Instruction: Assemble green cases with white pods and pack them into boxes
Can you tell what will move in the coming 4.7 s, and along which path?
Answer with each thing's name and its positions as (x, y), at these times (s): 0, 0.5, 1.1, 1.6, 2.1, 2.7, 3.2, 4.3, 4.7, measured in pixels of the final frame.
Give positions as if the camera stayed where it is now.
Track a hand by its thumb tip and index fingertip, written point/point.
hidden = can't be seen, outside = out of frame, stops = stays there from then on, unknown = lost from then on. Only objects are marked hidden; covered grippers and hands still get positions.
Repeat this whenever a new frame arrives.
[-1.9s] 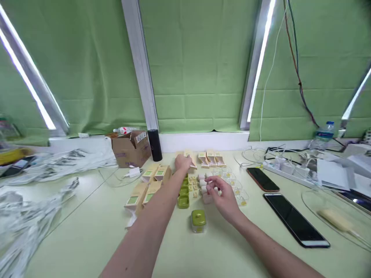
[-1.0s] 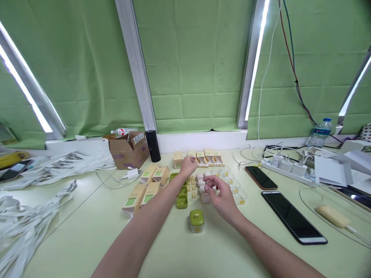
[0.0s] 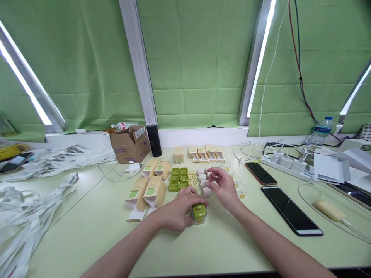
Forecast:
green case lid: (199, 210) (189, 181) (190, 178) (192, 182) (193, 178) (195, 182) (194, 184) (177, 176) (177, 176)
clear plastic case base: (199, 219) (194, 184) (186, 184) (187, 185) (196, 186) (201, 183) (199, 185) (200, 181) (204, 178)
small yellow plastic clip: (199, 208) hidden hidden (194, 182) (193, 176) (191, 182) (189, 182) (172, 175) (173, 175)
left hand: (193, 224)/(210, 209) (191, 188)/(196, 181) (189, 182)/(189, 176) (193, 189)/(189, 175) (193, 184)/(190, 174) (193, 186)/(192, 178) (190, 182)/(188, 183) (176, 170)/(172, 175) (177, 171)/(173, 175)
right hand: (206, 181)/(207, 172) (206, 180)/(205, 176) (205, 185)/(202, 178) (205, 188)/(200, 178) (198, 192)/(197, 174) (199, 189)/(197, 177) (197, 192)/(196, 176) (203, 187)/(201, 173) (207, 186)/(206, 172)

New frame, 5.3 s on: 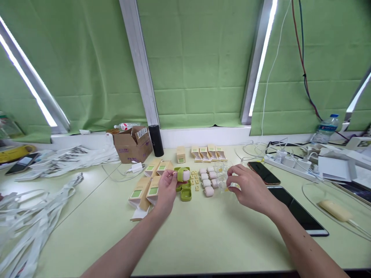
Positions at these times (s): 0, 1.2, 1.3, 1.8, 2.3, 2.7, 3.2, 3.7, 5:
green case lid: (180, 176) (184, 178) (185, 179) (195, 180) (202, 179) (197, 181) (190, 182) stops
white pod: (186, 175) (189, 177) (190, 178) (200, 178) (196, 179) (192, 183) (196, 182) stops
left hand: (179, 170)/(176, 175) (190, 178)/(187, 176) (191, 179)/(189, 176) (192, 180)/(187, 175) (191, 188)/(196, 176) (194, 188)/(196, 175) (195, 187)/(196, 178) (194, 186)/(197, 177) (189, 183)/(194, 177)
right hand: (233, 185)/(229, 190) (200, 187)/(197, 169) (193, 187)/(192, 170) (199, 188)/(198, 173) (198, 188)/(198, 173) (199, 184)/(196, 172) (201, 187)/(193, 174) stops

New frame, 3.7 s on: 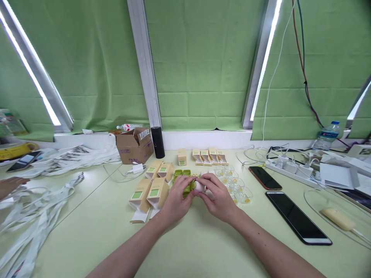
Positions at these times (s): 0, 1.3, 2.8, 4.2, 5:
white pod: (198, 186) (197, 185) (213, 172) (219, 192) (219, 194)
left hand: (196, 189)/(199, 180) (191, 186)/(196, 180) (188, 186)/(188, 172) (191, 186)/(191, 173) (190, 186)/(190, 174)
right hand: (199, 192)/(194, 179) (200, 189)/(194, 179) (217, 171)/(212, 167) (229, 198)/(217, 195) (230, 200)/(215, 193)

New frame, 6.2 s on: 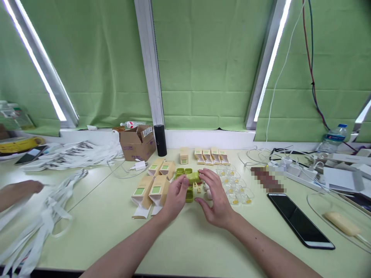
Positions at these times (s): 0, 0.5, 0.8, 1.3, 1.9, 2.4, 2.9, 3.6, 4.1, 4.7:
green case lid: (193, 178) (201, 185) (203, 186) (204, 186) (203, 187) (201, 187) (200, 189) (201, 184) (200, 186) (201, 188)
left hand: (188, 178)/(194, 182) (196, 184)/(202, 196) (197, 186)/(199, 190) (196, 187)/(199, 180) (196, 189)/(198, 187) (196, 188)/(196, 192) (198, 190)/(195, 195) (199, 191)/(199, 175) (199, 192)/(200, 180) (200, 192)/(203, 182)
right hand: (199, 197)/(199, 176) (202, 193)/(202, 177) (203, 194)/(203, 179) (203, 195)/(201, 179) (202, 196)/(200, 179) (202, 195)/(199, 180) (202, 197)/(196, 181) (205, 191)/(201, 175) (208, 187)/(200, 185) (207, 186)/(202, 189)

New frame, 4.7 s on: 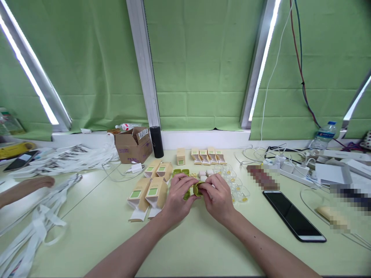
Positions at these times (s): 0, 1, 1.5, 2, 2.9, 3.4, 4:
green case lid: (198, 188) (198, 186) (198, 186) (193, 183) (177, 179) (178, 172) (181, 173)
small yellow plastic clip: hidden hidden hidden (200, 184) (194, 189) hidden hidden
left hand: (197, 192)/(199, 182) (197, 191)/(198, 180) (196, 191)/(197, 180) (191, 187)/(192, 177) (180, 176)/(181, 173) (179, 174)/(178, 176) (178, 171)/(182, 175)
right hand: (204, 186)/(199, 190) (205, 188)/(201, 195) (204, 189)/(200, 195) (206, 189)/(201, 194) (200, 189)/(197, 193) (195, 190)/(195, 192) (200, 193)/(199, 192)

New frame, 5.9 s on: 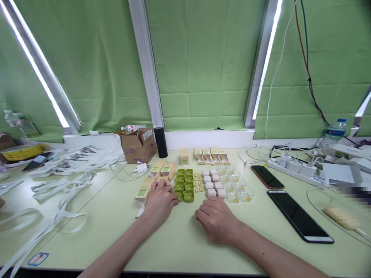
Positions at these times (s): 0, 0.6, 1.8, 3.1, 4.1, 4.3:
small tan box with green label: (184, 158) (184, 158) (186, 157) (199, 180) stops
left hand: (179, 198)/(177, 206) (180, 167)/(179, 163) (195, 158)/(195, 154) (201, 187)/(197, 173) (193, 189)/(197, 179) (192, 188)/(199, 178)
right hand: (203, 219)/(203, 223) (210, 212)/(200, 211) (215, 186)/(210, 180) (207, 190)/(203, 173) stops

